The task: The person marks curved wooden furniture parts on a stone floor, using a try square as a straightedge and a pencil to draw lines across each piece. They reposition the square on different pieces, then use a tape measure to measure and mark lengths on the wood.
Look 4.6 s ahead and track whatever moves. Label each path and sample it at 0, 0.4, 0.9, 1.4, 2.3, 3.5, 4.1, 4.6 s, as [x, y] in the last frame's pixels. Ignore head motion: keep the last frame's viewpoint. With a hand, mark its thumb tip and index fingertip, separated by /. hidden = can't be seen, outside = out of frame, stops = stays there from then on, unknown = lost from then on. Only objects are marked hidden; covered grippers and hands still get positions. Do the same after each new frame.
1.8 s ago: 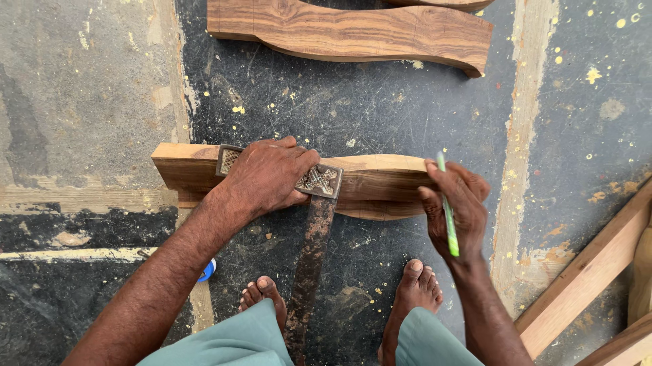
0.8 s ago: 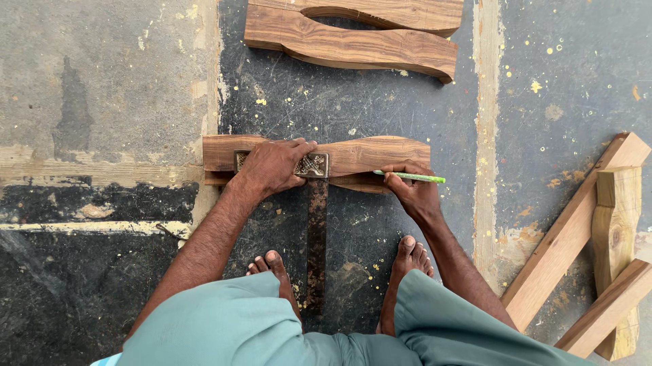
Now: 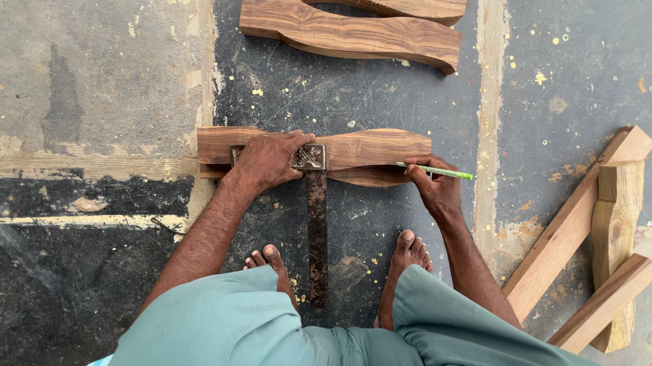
metal try square: [316, 189] [314, 190] [331, 167] [348, 158] [350, 161] stops
green pencil: [435, 170] [429, 173] [427, 178] [371, 229] [374, 224] [372, 223] [374, 224] [381, 225]
curved reddish-brown wooden leg: [327, 150] [326, 152] [315, 159] stops
left hand: [300, 179]/[309, 137] [300, 179]/[309, 137] [316, 159]/[329, 108] [336, 148]/[353, 120] [357, 173]/[356, 136] stops
right hand: [410, 167]/[406, 163] [406, 171]/[405, 166] [409, 165]/[404, 154] [357, 217]/[361, 199] [357, 217]/[362, 199] [355, 217]/[360, 198] [357, 217]/[361, 198] [371, 217]/[374, 198]

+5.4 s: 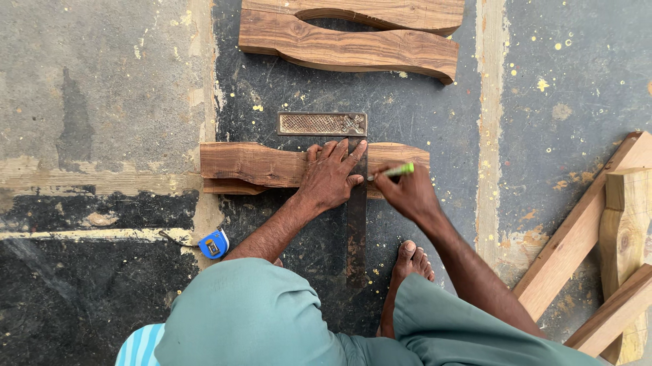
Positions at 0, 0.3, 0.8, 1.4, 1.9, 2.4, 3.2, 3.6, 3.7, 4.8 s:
metal try square: [359, 167] [358, 167] [375, 169] [376, 170] [375, 170] [375, 170] [378, 169] [378, 168] [378, 168] [175, 128]
green pencil: [392, 172] [412, 142] [392, 215] [395, 218] [395, 218] [394, 218] [413, 172] [420, 150] [422, 139] [349, 166]
left hand: [361, 180]/[364, 145] [361, 181]/[364, 146] [378, 182]/[379, 146] [379, 184]/[380, 149] [378, 184]/[379, 149] [379, 184]/[380, 150] [381, 183]/[383, 148] [382, 182]/[384, 148] [382, 183]/[384, 148] [208, 141]/[160, 108]
right hand: [380, 175]/[377, 174] [395, 141]/[396, 150] [374, 222]/[375, 203] [376, 224]/[376, 206] [375, 224]/[374, 206] [377, 224]/[377, 208] [404, 172]/[403, 163] [412, 153]/[410, 161] [413, 141]/[409, 139] [344, 185]/[353, 149]

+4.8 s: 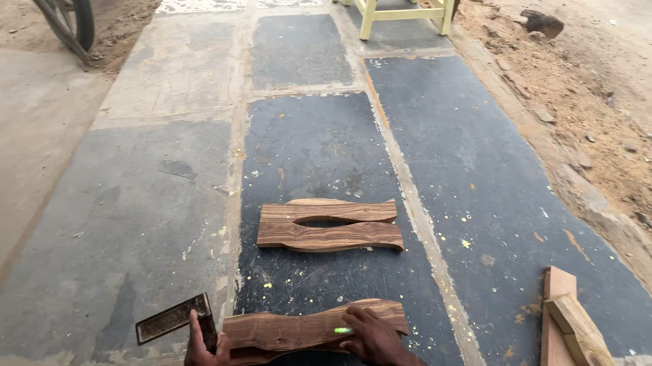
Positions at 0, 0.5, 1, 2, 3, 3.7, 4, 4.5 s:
metal try square: [203, 317] hidden hidden outside stops
green pencil: [344, 330] [356, 302] [358, 307] outside [413, 280] [437, 303] [440, 305] [450, 320]
curved reddish-brown wooden leg: [314, 327] [317, 321] [320, 332] [317, 329] [318, 304] [332, 311] [333, 309] [332, 321]
curved golden-brown wooden leg: [267, 355] [267, 355] [282, 356] [314, 360] [316, 336] stops
right hand: [344, 350]/[345, 314] [364, 331]/[354, 292] [364, 339]/[366, 306] outside/[365, 347] [400, 286]/[414, 291] [422, 313]/[432, 312] [423, 311]/[430, 310] [431, 325]/[435, 312]

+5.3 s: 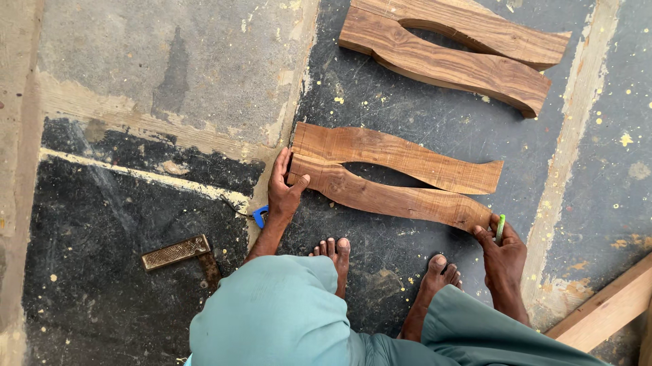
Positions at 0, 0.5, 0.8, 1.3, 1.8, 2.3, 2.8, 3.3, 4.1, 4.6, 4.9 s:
green pencil: [500, 228] [495, 228] [495, 229] [495, 230] [501, 226] [489, 226] [522, 232] [528, 242] [503, 236] [500, 190] [498, 134]
blue tape measure: [261, 216] [261, 216] [261, 216] [261, 216] [261, 216] [261, 216] [261, 216] [261, 216] [246, 203] [382, 228] [365, 215]
curved reddish-brown wooden leg: [389, 199] [389, 198] [390, 198] [391, 199] [389, 200] [379, 180] [375, 172] stops
curved golden-brown wooden leg: [399, 155] [399, 155] [399, 155] [399, 155] [401, 154] [414, 149] [408, 136] stops
left hand: [311, 175]/[287, 144] [309, 170]/[280, 143] [310, 169]/[282, 141] [313, 173]/[293, 144] [290, 193]/[326, 138] [294, 132]/[361, 98] [308, 122]/[305, 62] [317, 103]/[309, 69] [266, 212]/[256, 193] [396, 229]/[378, 218] [376, 213]/[372, 212]
right hand: [476, 231]/[492, 216] [469, 236]/[494, 211] [469, 235]/[492, 211] [468, 238]/[490, 214] [470, 243]/[506, 208] [464, 246]/[489, 206] [501, 228]/[519, 214] [508, 236]/[519, 226] [474, 233]/[468, 222] [467, 205]/[477, 205] [476, 140]/[480, 135]

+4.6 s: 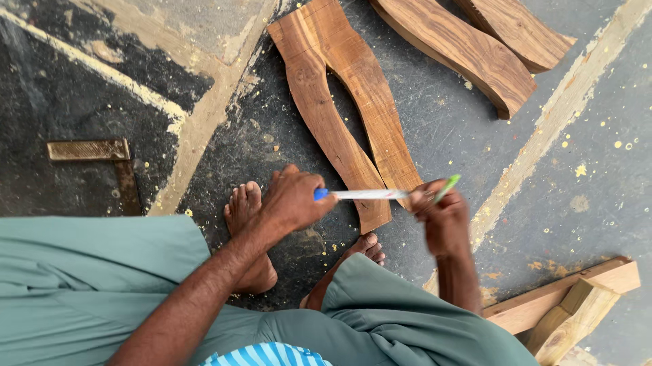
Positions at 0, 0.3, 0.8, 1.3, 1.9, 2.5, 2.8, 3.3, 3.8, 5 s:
green pencil: [445, 189] [467, 134] [462, 133] [463, 132] [463, 132] [463, 132] [463, 132] [464, 132] [463, 132] [497, 136]
blue tape measure: [321, 194] [311, 178] [328, 181] [330, 179] stops
left hand: [333, 199]/[320, 182] [322, 178]/[319, 177] [340, 180]/[332, 180] stops
right hand: [409, 194]/[419, 198] [444, 134]/[449, 130] [437, 133]/[442, 130] [436, 132]/[442, 130] [437, 131]/[441, 130] [438, 131]/[442, 129] [437, 131]/[442, 129] [438, 131]/[443, 129] [437, 131]/[442, 129] [477, 123]/[471, 133]

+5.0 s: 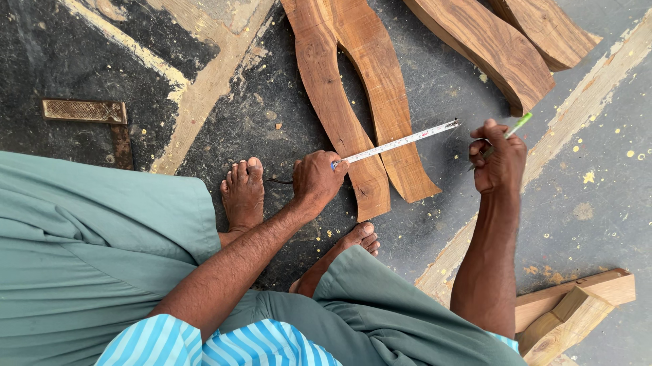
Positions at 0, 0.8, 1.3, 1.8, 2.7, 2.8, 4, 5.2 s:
green pencil: [507, 135] [424, 164] [420, 162] [420, 162] [413, 165] [412, 164] [439, 168] [437, 171]
blue tape measure: [334, 165] [335, 164] [335, 164] [335, 165] [336, 164] [336, 163] [340, 181] [342, 184]
left hand: [346, 166]/[337, 165] [346, 166]/[338, 166] [347, 165]/[339, 167] [347, 165]/[339, 166] [348, 165]/[340, 167] [349, 165]/[340, 168] [352, 182]/[343, 184] [354, 185]/[347, 185]
right hand: [488, 120]/[481, 130] [398, 160]/[394, 153] [394, 159]/[393, 153] [394, 159]/[393, 152] [389, 161]/[387, 154] [389, 161]/[388, 154] [419, 156]/[416, 148] [420, 157]/[417, 149]

